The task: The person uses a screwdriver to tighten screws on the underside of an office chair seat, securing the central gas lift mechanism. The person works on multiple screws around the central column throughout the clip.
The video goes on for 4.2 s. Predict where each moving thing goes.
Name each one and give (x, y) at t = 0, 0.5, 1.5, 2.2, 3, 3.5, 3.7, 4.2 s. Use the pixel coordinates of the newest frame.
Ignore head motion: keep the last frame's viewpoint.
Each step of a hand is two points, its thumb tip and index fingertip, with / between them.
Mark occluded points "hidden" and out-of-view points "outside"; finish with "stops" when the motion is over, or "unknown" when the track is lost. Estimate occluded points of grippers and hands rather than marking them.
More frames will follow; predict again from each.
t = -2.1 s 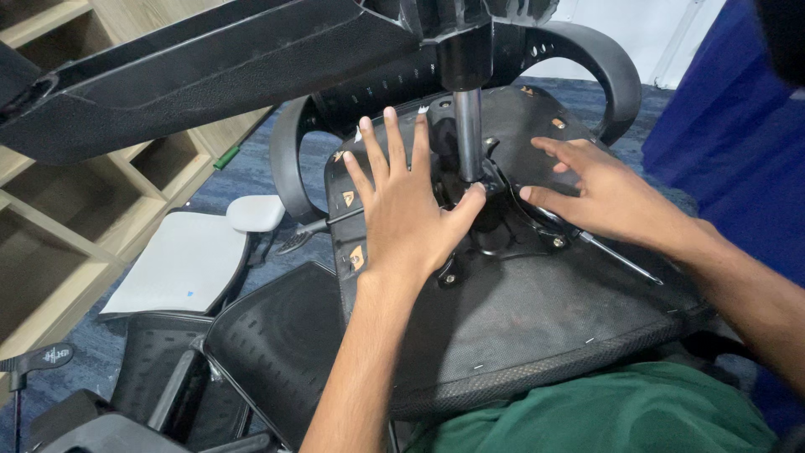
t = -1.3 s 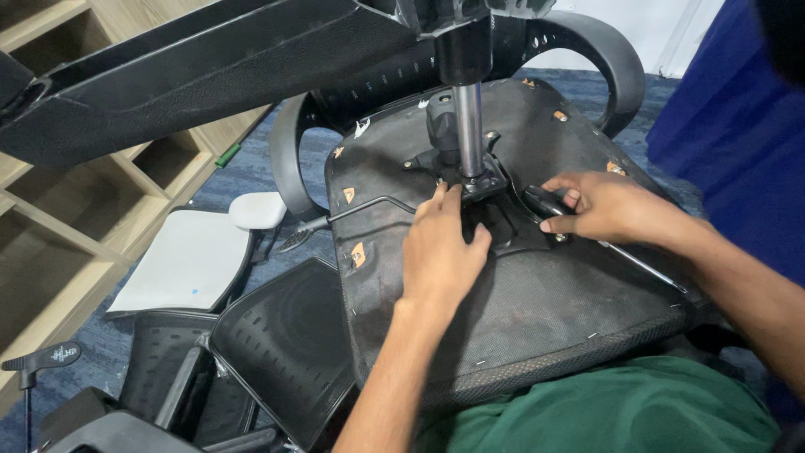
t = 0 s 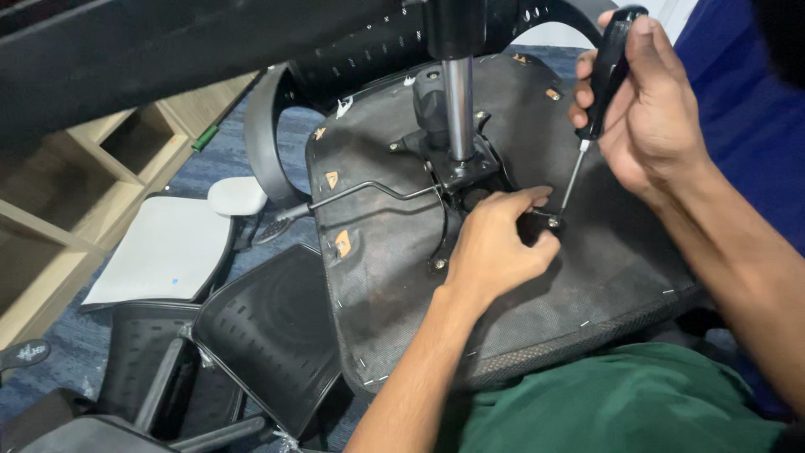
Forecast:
black-handled screwdriver: (595, 116) (577, 127) (583, 119) (570, 130) (558, 150) (561, 161) (563, 165) (599, 165)
left hand: (545, 230)/(545, 193) (557, 217)/(555, 192) (563, 207)/(557, 191) (562, 211)/(543, 206) (560, 213)/(551, 211) (563, 210)/(554, 208) (566, 209)/(551, 209) (566, 204)/(552, 200)
right hand: (649, 30)/(608, 37) (629, 37)/(581, 42) (631, 12)/(582, 28) (614, 33)/(580, 45) (580, 54)/(582, 41) (573, 66)/(581, 38) (560, 65)/(571, 31) (579, 57)/(602, 15)

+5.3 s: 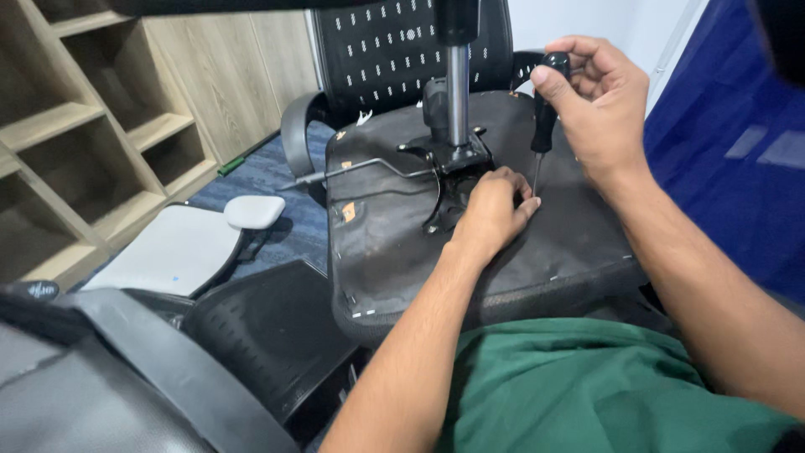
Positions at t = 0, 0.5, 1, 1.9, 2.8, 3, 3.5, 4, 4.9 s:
black-handled screwdriver: (543, 131) (539, 134) (552, 131) (548, 134) (538, 134) (543, 135) (553, 132) (560, 132) (562, 149)
right hand: (537, 73)/(548, 46) (538, 80)/(539, 62) (549, 83)/(563, 64) (558, 82)/(575, 65) (548, 85)/(555, 70) (551, 89)/(565, 75) (569, 81)/(580, 71) (584, 90)/(593, 80) (594, 107)/(605, 105)

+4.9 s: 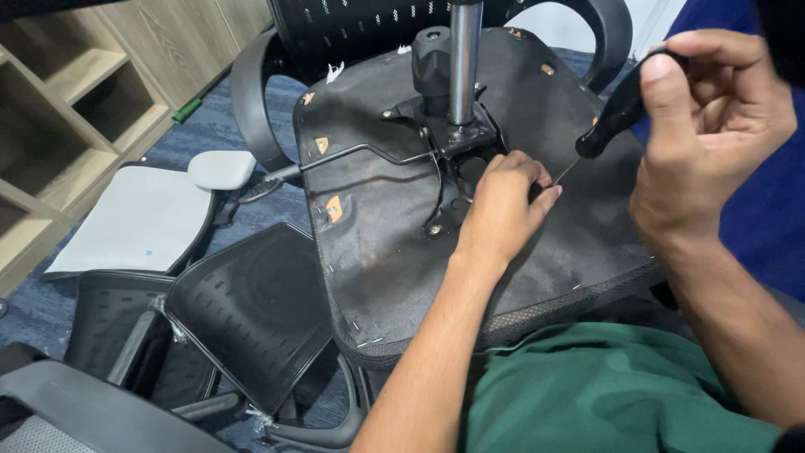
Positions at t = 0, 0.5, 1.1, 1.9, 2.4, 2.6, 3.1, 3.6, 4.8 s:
black-handled screwdriver: (601, 131) (601, 130) (589, 122) (596, 117) (601, 115) stops
right hand: (652, 72)/(669, 69) (646, 60)/(676, 51) (626, 43)/(650, 31) (641, 31)/(658, 24) (648, 27)/(670, 23) (646, 30)/(663, 17) (656, 31)/(667, 12) (666, 32)/(668, 25) (650, 37)/(661, 24)

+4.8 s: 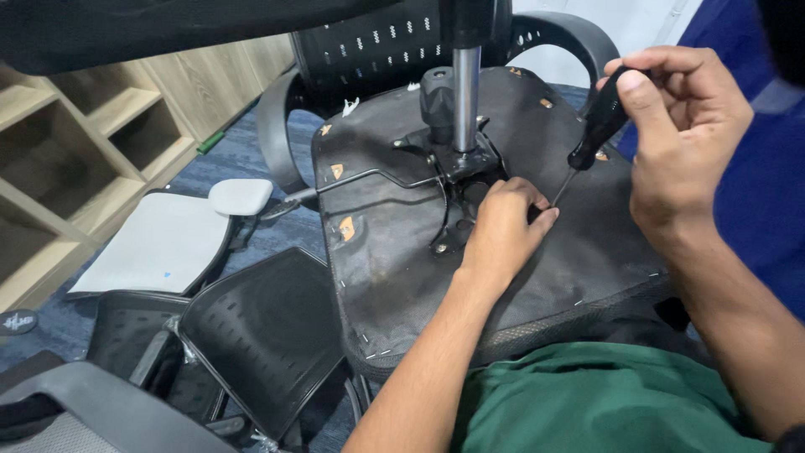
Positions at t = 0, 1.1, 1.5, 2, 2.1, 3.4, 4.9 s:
black-handled screwdriver: (589, 147) (585, 147) (581, 149) (564, 147) (564, 149) (585, 156) (590, 153)
right hand: (628, 85)/(636, 74) (598, 86)/(626, 72) (606, 87)/(624, 76) (566, 95)/(589, 77) (580, 101)/(600, 71) (620, 88)/(641, 82) (639, 98)/(653, 95)

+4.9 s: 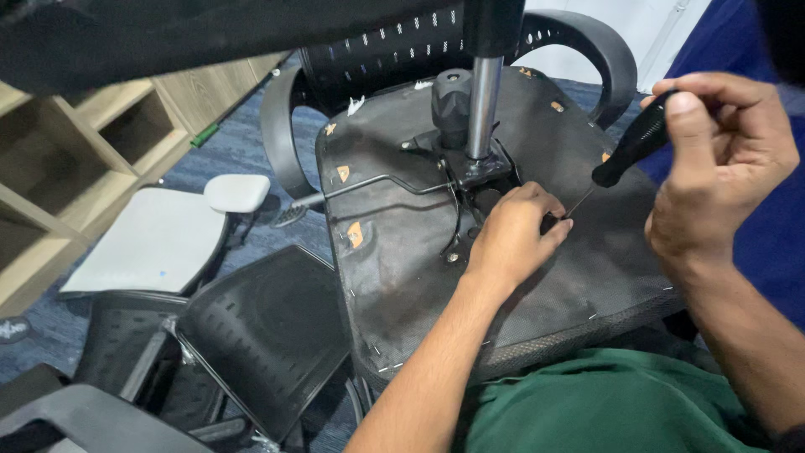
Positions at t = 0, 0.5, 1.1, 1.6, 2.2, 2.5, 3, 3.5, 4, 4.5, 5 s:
right hand: (671, 109)/(686, 105) (674, 115)/(678, 112) (663, 106)/(689, 105) (658, 115)/(677, 115) (653, 101)/(678, 92) (640, 94)/(658, 100) (649, 103)/(663, 101) (638, 105)/(657, 104) (650, 97)/(667, 81) (665, 105)/(679, 95) (692, 101)/(698, 93)

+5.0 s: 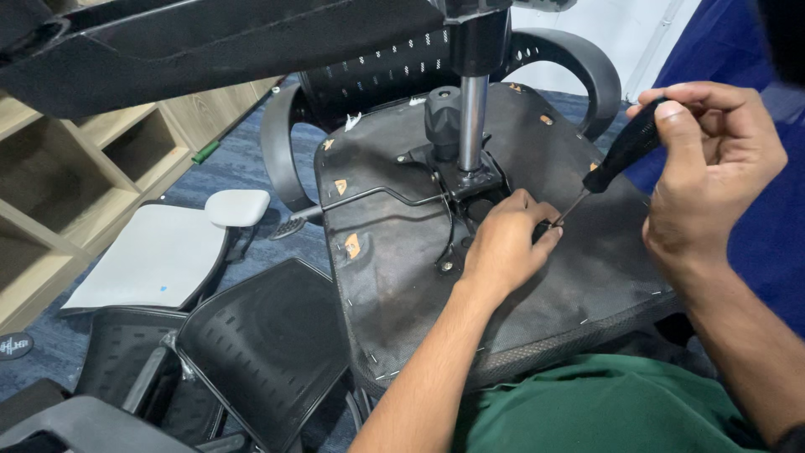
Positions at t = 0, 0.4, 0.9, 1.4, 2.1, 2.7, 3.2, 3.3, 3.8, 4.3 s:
black-handled screwdriver: (606, 170) (600, 170) (600, 171) (589, 174) (604, 174) (604, 177) (603, 174) (601, 176) (609, 180) (608, 172)
right hand: (667, 115)/(672, 108) (656, 113)/(656, 104) (650, 110)/(655, 103) (632, 117)/(636, 104) (659, 115)/(672, 107) (654, 112)/(659, 111) (652, 114)/(670, 110) (662, 111)/(679, 109) (667, 116)/(689, 122) (669, 101)/(675, 106)

